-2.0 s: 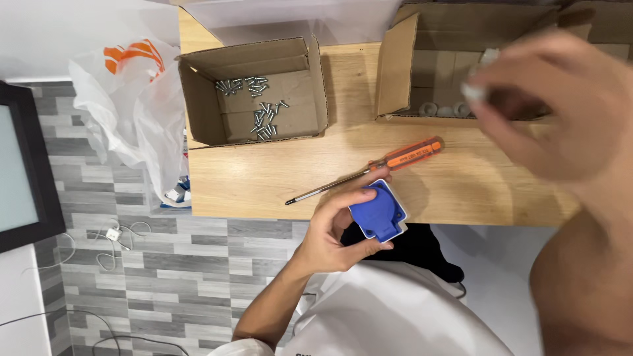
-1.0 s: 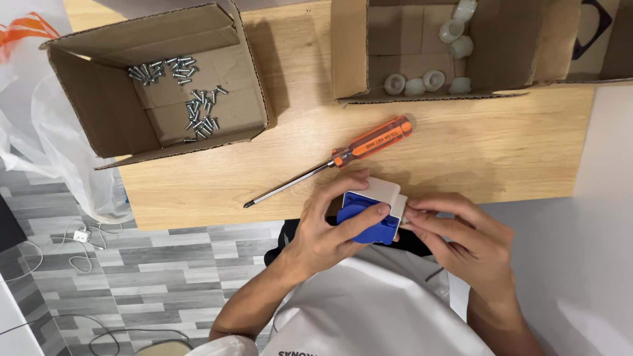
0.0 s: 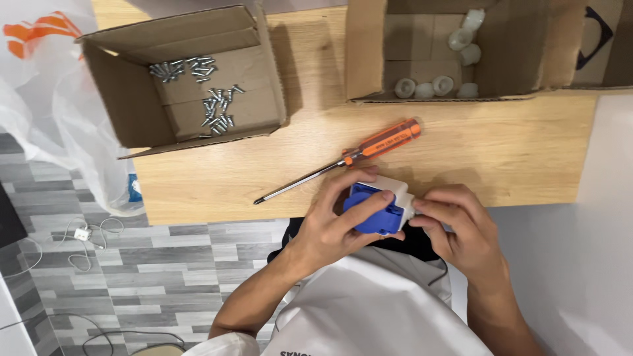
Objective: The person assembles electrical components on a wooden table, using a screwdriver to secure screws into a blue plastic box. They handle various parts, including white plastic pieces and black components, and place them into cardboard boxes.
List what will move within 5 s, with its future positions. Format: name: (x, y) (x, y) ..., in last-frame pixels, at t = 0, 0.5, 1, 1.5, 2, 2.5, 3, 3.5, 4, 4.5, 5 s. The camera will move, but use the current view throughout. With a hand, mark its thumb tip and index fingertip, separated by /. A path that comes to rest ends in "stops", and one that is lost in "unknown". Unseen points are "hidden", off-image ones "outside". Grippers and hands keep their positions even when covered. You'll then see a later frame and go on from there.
blue and white socket box: (377, 207) (373, 206) (371, 231) (365, 228) (369, 220) (371, 215) (365, 187) (358, 187) stops
orange-handled screwdriver: (343, 160) (343, 160) (340, 164) (466, 191) (504, 155) (336, 79) (330, 81) (480, 97) (447, 178) (371, 246) (360, 239)
small silver screw: (238, 89) (238, 89) (238, 89) (238, 89) (238, 89) (238, 89) (233, 80) (316, 73) (303, 170) (276, 179) (269, 171)
left hand: (401, 232)/(393, 197) (399, 239)/(385, 200) (392, 226)/(392, 219) (383, 217)/(384, 219) (388, 211)/(383, 208) (379, 215)/(387, 204) (383, 218)/(378, 171) (309, 200)/(280, 174) (304, 194)/(299, 165) (262, 203)/(272, 183) (255, 183)/(263, 167)
right hand: (418, 215)/(416, 205) (421, 204)/(422, 209) (366, 178)/(361, 157) (511, 190)/(484, 192) (562, 163)/(559, 124) (372, 100)/(412, 55) (342, 102)/(379, 81) (579, 121)/(545, 91) (546, 199)/(540, 175) (395, 278)/(391, 241) (384, 268)/(376, 249)

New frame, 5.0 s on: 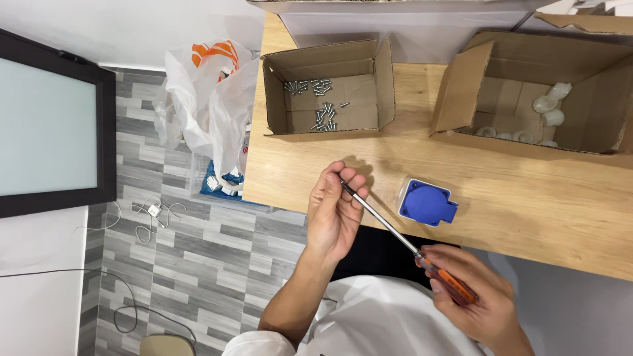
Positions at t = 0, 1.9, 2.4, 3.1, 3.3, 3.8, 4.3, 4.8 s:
blue and white socket box: (426, 203) (438, 185) stops
orange-handled screwdriver: (415, 252) (573, 262) (559, 253) (553, 245) (547, 250) (544, 248) (546, 243) (545, 240)
small silver screw: (341, 181) (451, 204) (451, 199) stops
left hand: (335, 182)/(344, 171) (453, 209)/(461, 177) stops
right hand: (434, 284)/(431, 262) outside/(595, 212) (583, 303)/(617, 293) (536, 330)/(628, 239) (582, 316)/(559, 239) (603, 305)/(545, 228) outside/(557, 217) (572, 315)/(570, 230)

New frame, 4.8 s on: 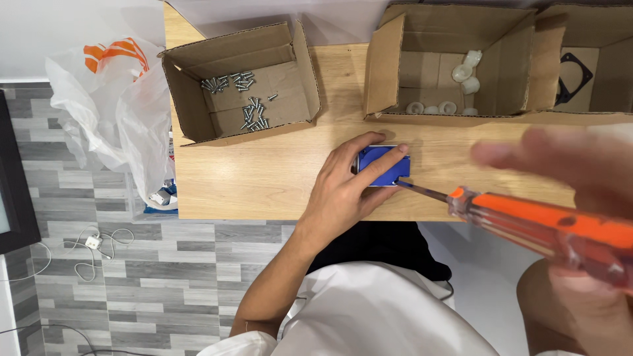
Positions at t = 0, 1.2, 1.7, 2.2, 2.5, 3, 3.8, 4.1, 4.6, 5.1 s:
orange-handled screwdriver: (485, 210) (473, 210) (474, 216) (474, 218) (476, 224) (478, 218) (475, 215) (479, 210) (453, 156) (432, 113)
right hand: (517, 278)/(504, 196) (537, 253)/(489, 175) (562, 226)/(489, 178) (524, 268)/(491, 218) (453, 288)/(531, 252) (450, 275)/(512, 248) (438, 261)/(499, 208) (462, 218)/(478, 207) unknown

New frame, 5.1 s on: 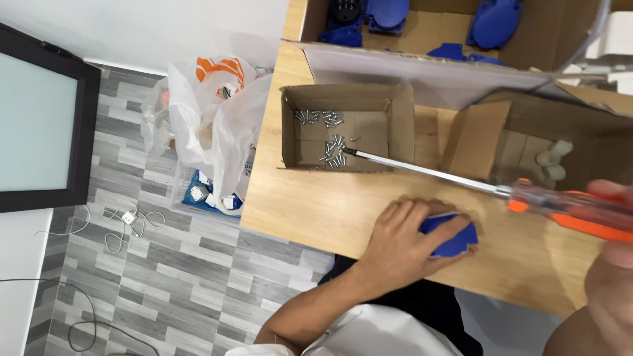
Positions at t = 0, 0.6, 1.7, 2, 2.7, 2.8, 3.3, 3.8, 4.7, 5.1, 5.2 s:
blue and white socket box: (449, 234) (457, 241) (454, 237) (454, 237) (454, 237) (454, 237) (454, 237) (454, 237) (465, 232) stops
orange-handled screwdriver: (506, 194) (456, 170) (480, 292) (478, 293) (494, 300) (495, 300) (519, 326) (594, 338) (632, 324) outside (628, 337)
small silver screw: (355, 138) (352, 139) (378, 265) (372, 261) (379, 256) (380, 255) (387, 267) (421, 265) (489, 265) (499, 272) (496, 271)
left hand: (475, 254)/(468, 222) (471, 248)/(472, 224) (395, 296)/(410, 279) (395, 292)/(407, 283) (399, 283)/(403, 270) (399, 282)/(403, 269) (391, 276)/(403, 276) (429, 289)/(442, 252) (483, 275)/(476, 229) (483, 274)/(486, 225) (483, 276)/(482, 225)
right hand: (609, 240)/(594, 257) (491, 203)/(527, 175) (554, 324)/(553, 312) (535, 332)/(547, 314) (543, 339)/(567, 333) (543, 339)/(566, 332) outside/(577, 347) outside outside outside outside

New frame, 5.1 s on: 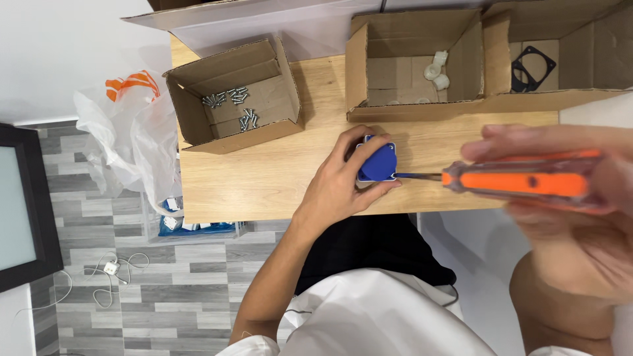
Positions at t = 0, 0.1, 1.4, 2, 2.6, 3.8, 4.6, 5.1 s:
orange-handled screwdriver: (480, 179) (474, 180) (461, 178) (458, 181) (464, 157) (449, 184) (454, 180) (455, 183)
right hand: (525, 198)/(510, 166) (485, 203)/(494, 178) (492, 198)/(520, 150) (496, 206)/(533, 128) (494, 173)/(551, 75) (470, 202)/(498, 184) (466, 217)/(497, 177) (471, 200)/(488, 164)

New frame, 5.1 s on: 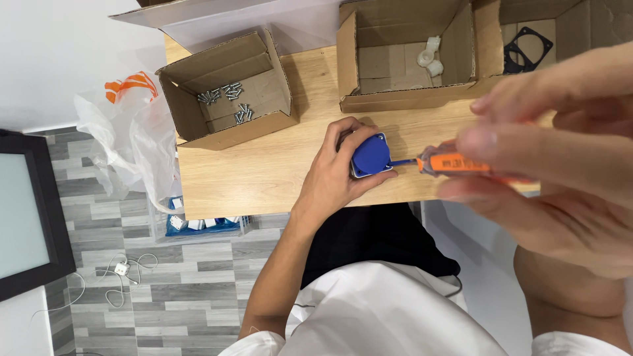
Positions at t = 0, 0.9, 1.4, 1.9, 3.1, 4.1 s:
orange-handled screwdriver: (443, 162) (434, 173) (435, 167) (431, 180) (441, 164) (429, 156)
right hand: (461, 179)/(474, 140) (443, 194)/(455, 168) (459, 205)/(450, 156) (434, 224)/(441, 175) (441, 187)/(474, 144) (446, 164)/(448, 121)

